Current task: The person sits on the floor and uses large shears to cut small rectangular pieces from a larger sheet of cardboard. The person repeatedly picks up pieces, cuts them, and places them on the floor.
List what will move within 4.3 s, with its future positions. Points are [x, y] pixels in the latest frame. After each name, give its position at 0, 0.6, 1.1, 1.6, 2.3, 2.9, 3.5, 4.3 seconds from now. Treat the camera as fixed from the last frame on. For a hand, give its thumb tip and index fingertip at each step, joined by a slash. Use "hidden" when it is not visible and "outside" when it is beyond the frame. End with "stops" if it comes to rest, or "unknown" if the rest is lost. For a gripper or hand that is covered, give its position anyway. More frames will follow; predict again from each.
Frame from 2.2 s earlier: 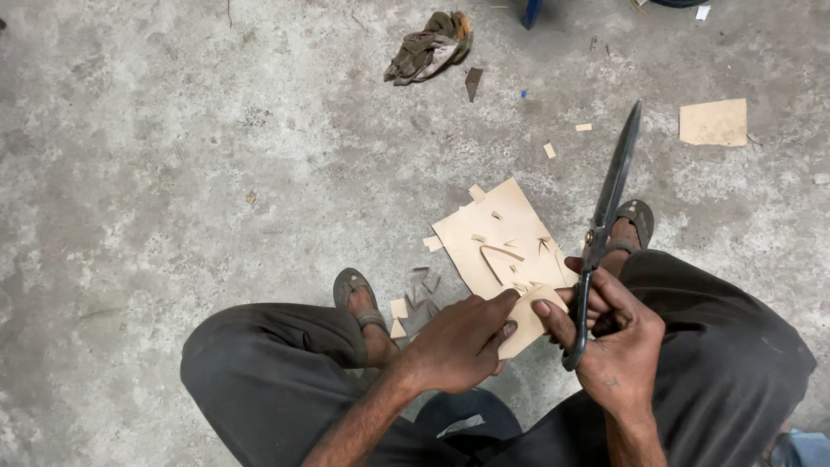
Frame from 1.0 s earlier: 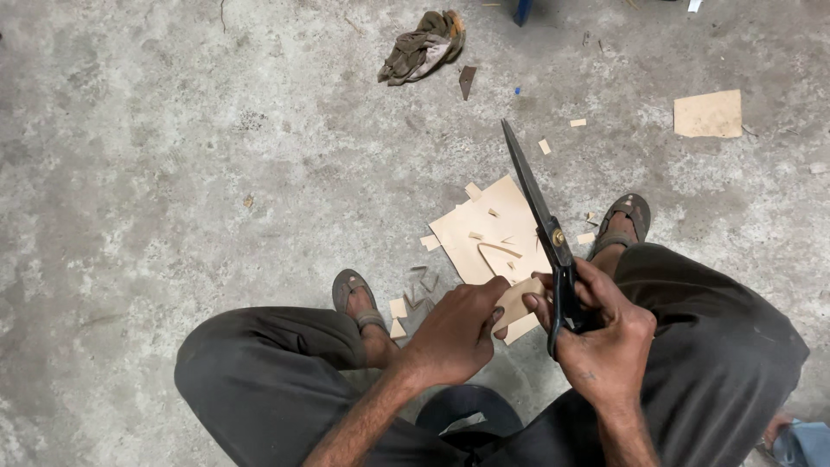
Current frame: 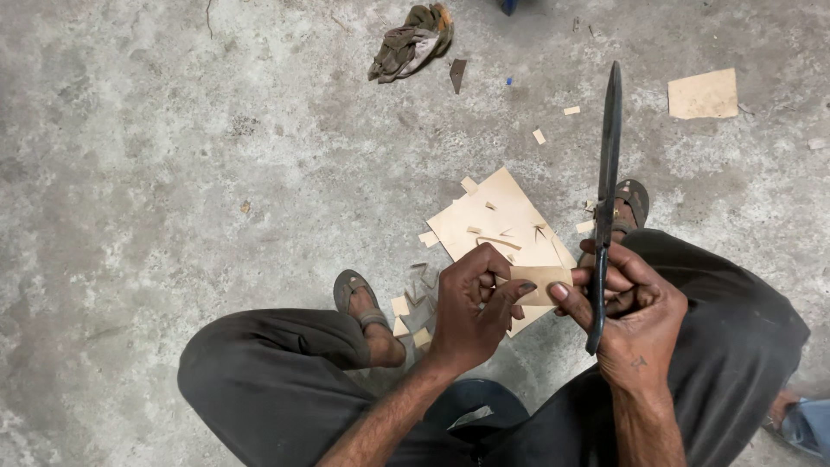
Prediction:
large black-handled shears: [604, 214] [588, 223] [511, 283] [484, 280] [481, 275] [555, 235] [542, 244] [602, 224]
small folded cardboard strip: [539, 285] [534, 286] [431, 222] [445, 234] [433, 238] [505, 306] [511, 319] [518, 276]
left hand: [524, 281]/[510, 290] [516, 278]/[506, 284] [413, 226]/[409, 232] [427, 235]/[427, 241] [423, 234]/[420, 226] [506, 338]/[525, 282] [504, 344]/[520, 294] [498, 269]/[483, 219]
right hand: [558, 287]/[585, 246] [538, 295]/[574, 251] [541, 372]/[497, 298] [504, 379]/[483, 302] [483, 359]/[487, 320] [536, 312]/[532, 274] [527, 320]/[525, 283] [574, 305]/[571, 261]

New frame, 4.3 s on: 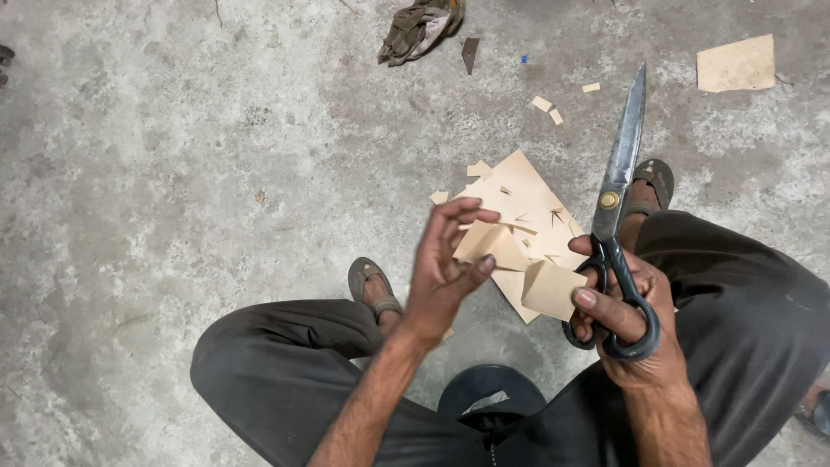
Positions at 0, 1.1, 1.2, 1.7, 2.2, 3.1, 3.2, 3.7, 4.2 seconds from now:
large black-handled shears: [608, 208] [604, 207] [592, 214] [568, 227] [469, 281] [480, 286] [484, 292] [468, 306] [486, 298]
small folded cardboard strip: [519, 265] [467, 272] [462, 285] [473, 284] [383, 250] [389, 253] [399, 254] [395, 199] [478, 244]
left hand: [497, 258]/[482, 205] [505, 269]/[496, 253] [496, 266]/[492, 255] [500, 266]/[494, 263] [416, 232]/[413, 237] [427, 243]/[411, 224] [441, 258]/[385, 197] [392, 240]/[350, 179] [440, 249]/[447, 211]
right hand: [578, 293]/[576, 247] [548, 283]/[577, 242] [536, 291]/[565, 249] [515, 303]/[542, 256] [504, 380]/[474, 304] [497, 372]/[479, 316] [513, 375]/[477, 319] [536, 380]/[466, 337] [584, 354]/[476, 331]

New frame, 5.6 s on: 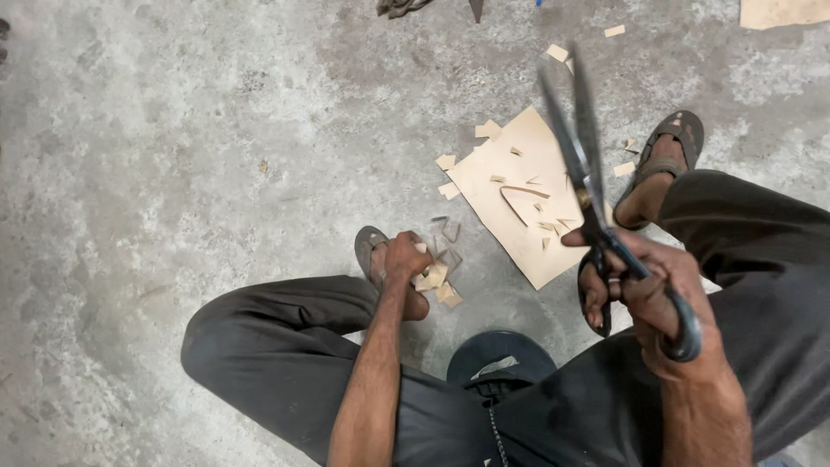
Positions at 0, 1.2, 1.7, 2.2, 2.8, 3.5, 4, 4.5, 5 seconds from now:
large black-handled shears: [590, 208] [804, 321] [821, 213] outside [819, 152] outside [653, 9] [640, 21] [627, 32]
large beige cardboard sheet: [525, 195] [607, 102] [687, 85] outside [826, 275] [670, 317] [591, 299] [539, 287] [501, 278]
left hand: [426, 257]/[416, 240] [473, 198]/[463, 153] [493, 176]/[496, 166] [576, 258]/[593, 228] [583, 236]/[590, 170] [578, 218]/[572, 198] unknown
right hand: [653, 288]/[574, 241] outside/[757, 287] [794, 277]/[743, 236] [749, 209]/[794, 168] [639, 243]/[696, 161] [593, 159]/[658, 15] unknown

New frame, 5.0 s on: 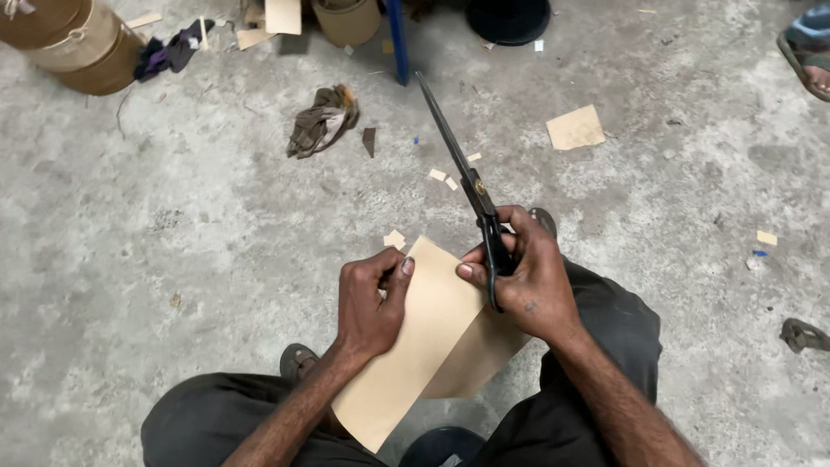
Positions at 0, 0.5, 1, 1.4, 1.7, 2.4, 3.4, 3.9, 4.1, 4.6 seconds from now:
large black-handled shears: [479, 195] [426, 200] [420, 171] [544, 93] [548, 99] [455, 256] [394, 280] [396, 282] [397, 279] [409, 295]
large beige cardboard sheet: [425, 335] [414, 355] [420, 342] [490, 271] [495, 268] [243, 202] [316, 183] [314, 173] [307, 179] [340, 188]
left hand: [409, 261]/[402, 280] [405, 280]/[401, 297] [393, 272]/[392, 292] [408, 323]/[408, 333] [394, 314]/[379, 291] [243, 229]/[241, 217] [293, 236]/[289, 222] [292, 238]/[288, 224] [291, 238]/[284, 224] [324, 248]/[316, 238]
right hand: [461, 268]/[479, 227] [422, 271]/[435, 234] [401, 252]/[423, 210] [503, 167]/[533, 139] [513, 180]/[539, 145] [503, 297]/[457, 282] [457, 340]/[405, 310] [449, 342]/[413, 321] [434, 339]/[418, 320] [431, 330]/[412, 316]

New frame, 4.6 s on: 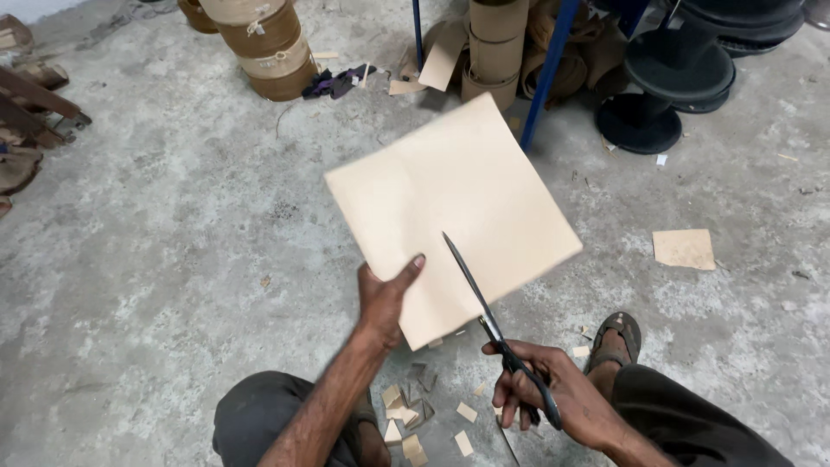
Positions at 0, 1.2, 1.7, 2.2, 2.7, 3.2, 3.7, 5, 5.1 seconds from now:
large black-handled shears: [492, 330] [500, 325] [498, 287] [511, 294] [525, 291] [535, 274] [632, 250] [479, 323] [479, 322]
large beige cardboard sheet: [451, 217] [471, 265] [478, 248] [505, 268] [504, 289] [480, 282] [479, 257] [385, 262] [387, 261]
left hand: [425, 265]/[416, 254] [450, 287]/[447, 278] [461, 263]/[458, 244] [478, 287]/[472, 279] [495, 313]/[489, 300] [482, 307]/[481, 290] [461, 298]/[478, 282] [448, 273]/[435, 261] [448, 273]/[436, 262]
right hand: [510, 368]/[487, 351] [506, 343]/[494, 363] [505, 279]/[506, 291] [515, 293]/[506, 326] [528, 290]/[508, 317] [517, 303]/[516, 311] [571, 285]/[584, 274] [471, 399]/[472, 361] [470, 397]/[471, 361]

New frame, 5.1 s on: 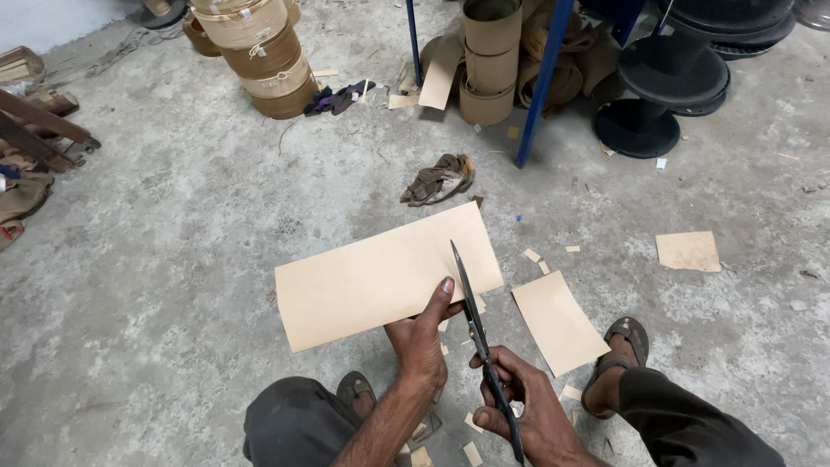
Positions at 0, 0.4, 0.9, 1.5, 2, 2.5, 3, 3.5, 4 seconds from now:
large black-handled shears: [477, 332] [477, 332] [478, 331] [493, 340] [492, 344] [460, 344] [465, 341] [466, 342] [477, 336]
large beige cardboard sheet: [386, 275] [383, 280] [384, 279] [409, 297] [400, 309] [378, 282] [394, 283] [393, 285] [410, 281]
left hand: [446, 285]/[434, 275] [445, 288]/[434, 277] [447, 288]/[438, 280] [438, 306]/[419, 297] [442, 314]/[424, 302] [421, 283]/[403, 275] [434, 284]/[423, 280] [433, 286]/[425, 281] [414, 298]/[404, 290]
right hand: [470, 406]/[471, 372] [469, 408]/[475, 375] [466, 412]/[473, 375] [484, 380]/[480, 362] [476, 384]/[482, 368] [466, 413]/[455, 379] [459, 412]/[459, 380] [460, 416]/[465, 386] [474, 392]/[475, 375]

